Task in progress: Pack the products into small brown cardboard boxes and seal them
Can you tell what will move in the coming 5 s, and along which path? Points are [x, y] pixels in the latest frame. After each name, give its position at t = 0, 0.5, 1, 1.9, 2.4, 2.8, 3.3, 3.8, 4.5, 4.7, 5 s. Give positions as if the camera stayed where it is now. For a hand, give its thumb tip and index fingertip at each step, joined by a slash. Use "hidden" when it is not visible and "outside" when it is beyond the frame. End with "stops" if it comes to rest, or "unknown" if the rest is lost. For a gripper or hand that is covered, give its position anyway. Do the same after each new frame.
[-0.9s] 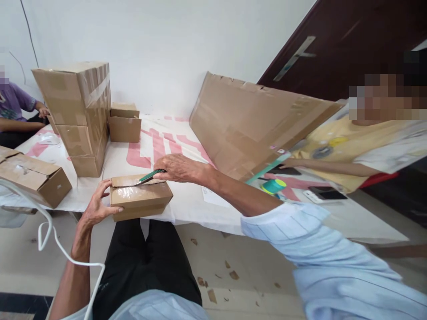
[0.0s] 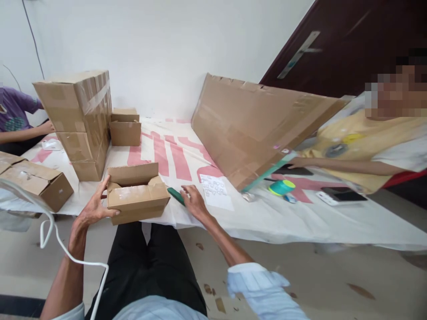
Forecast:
small brown cardboard box: [137, 195] [136, 195] [135, 197] [139, 197] [140, 189] [138, 186] stops
red snack packet: hidden [134, 198] [134, 198] [134, 198] [137, 185] [142, 167] [133, 151] [134, 154] [134, 129] [135, 122] [135, 112]
left hand: [120, 211]/[110, 175] [121, 209]/[110, 175] [122, 211]/[110, 176] [121, 211]/[111, 178] [120, 197]/[111, 166] [124, 173]/[123, 155] [123, 154]/[121, 151] [123, 152]/[121, 154] [116, 135]/[111, 131] [114, 131]/[108, 127] [112, 125]/[101, 126]
right hand: [180, 189]/[176, 188] [156, 211]/[154, 210] [143, 199]/[140, 205] [143, 194]/[145, 197] unknown

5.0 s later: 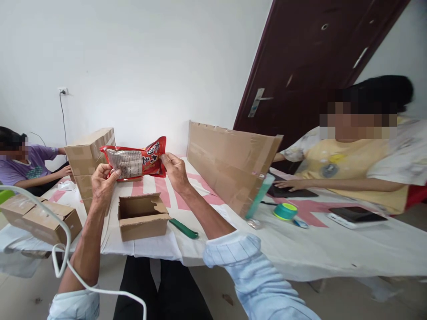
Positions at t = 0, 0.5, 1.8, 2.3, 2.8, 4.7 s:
small brown cardboard box: [143, 218] [143, 218] [143, 218] [148, 216] hidden [137, 177]
red snack packet: [135, 162] [134, 163] [151, 186] [136, 174] [137, 181] hidden
left hand: [121, 170]/[114, 170] [124, 172]/[120, 170] [122, 229]/[119, 200] [134, 226]/[124, 206] unknown
right hand: [159, 155]/[155, 161] [150, 164]/[149, 166] [157, 189]/[160, 191] [143, 176]/[145, 176] [173, 199]/[171, 200] [193, 232]/[191, 225]

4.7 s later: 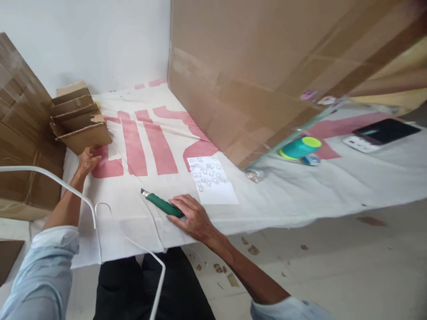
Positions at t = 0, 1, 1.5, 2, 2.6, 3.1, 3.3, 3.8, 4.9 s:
small brown cardboard box: [8, 258] [8, 258] outside [48, 234] [104, 221] [131, 219] [136, 220] [139, 220] [129, 216]
green utility knife: [163, 204] [168, 203] [167, 201] [165, 201] [166, 203] [178, 210] [180, 212] [182, 214] [164, 253]
right hand: [168, 212]/[166, 203] [171, 214]/[172, 205] [170, 211]/[171, 203] [169, 210]/[170, 203] [170, 210]/[170, 203] [172, 211]/[172, 203] [173, 211]/[174, 204] [176, 212]/[177, 208] unknown

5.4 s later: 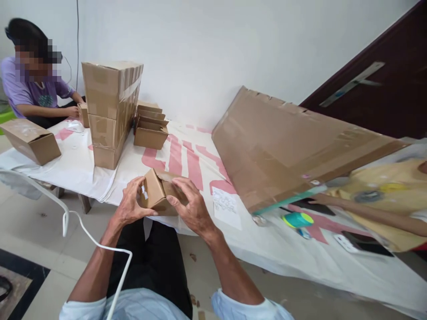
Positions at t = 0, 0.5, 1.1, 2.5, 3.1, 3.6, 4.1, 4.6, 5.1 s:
small brown cardboard box: [163, 192] [165, 191] [163, 191] [159, 195] [158, 195] [160, 192] [161, 195] [153, 197] [153, 198]
green utility knife: [199, 208] [199, 208] [199, 208] [199, 208] [199, 208] [199, 208] [199, 208] [193, 201] [168, 181]
left hand: [157, 215]/[146, 178] [162, 214]/[153, 184] [164, 214]/[151, 180] [164, 214]/[155, 180] [162, 213]/[154, 181] [147, 210]/[140, 181] [145, 204]/[135, 179] [136, 206]/[129, 182] [135, 207]/[131, 183]
right hand: [167, 192]/[168, 178] [181, 190]/[177, 182] [166, 188]/[159, 189] [157, 192]/[156, 195] [157, 191]/[154, 192] [165, 179]/[158, 178] [190, 183]/[187, 183] [192, 205]/[191, 200] [172, 181]/[170, 183]

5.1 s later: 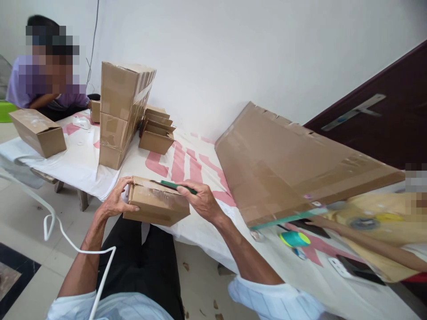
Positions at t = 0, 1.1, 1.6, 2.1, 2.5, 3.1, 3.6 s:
small brown cardboard box: [157, 202] [158, 202] [159, 201] [162, 203] [162, 203] [154, 192] [156, 193]
green utility knife: [175, 186] [161, 181] [158, 183] [165, 187] [180, 189] [197, 205] hidden
left hand: [138, 209]/[136, 184] [139, 209]/[137, 183] [139, 209]/[138, 183] [141, 209]/[142, 186] [141, 208]/[142, 185] [135, 202]/[135, 168] [136, 198]/[135, 167]
right hand: [178, 187]/[175, 189] [164, 178]/[170, 187] [163, 181]/[169, 186] [170, 185]/[174, 188] [181, 188]/[187, 192] [201, 205]/[196, 205] [176, 205]/[172, 200]

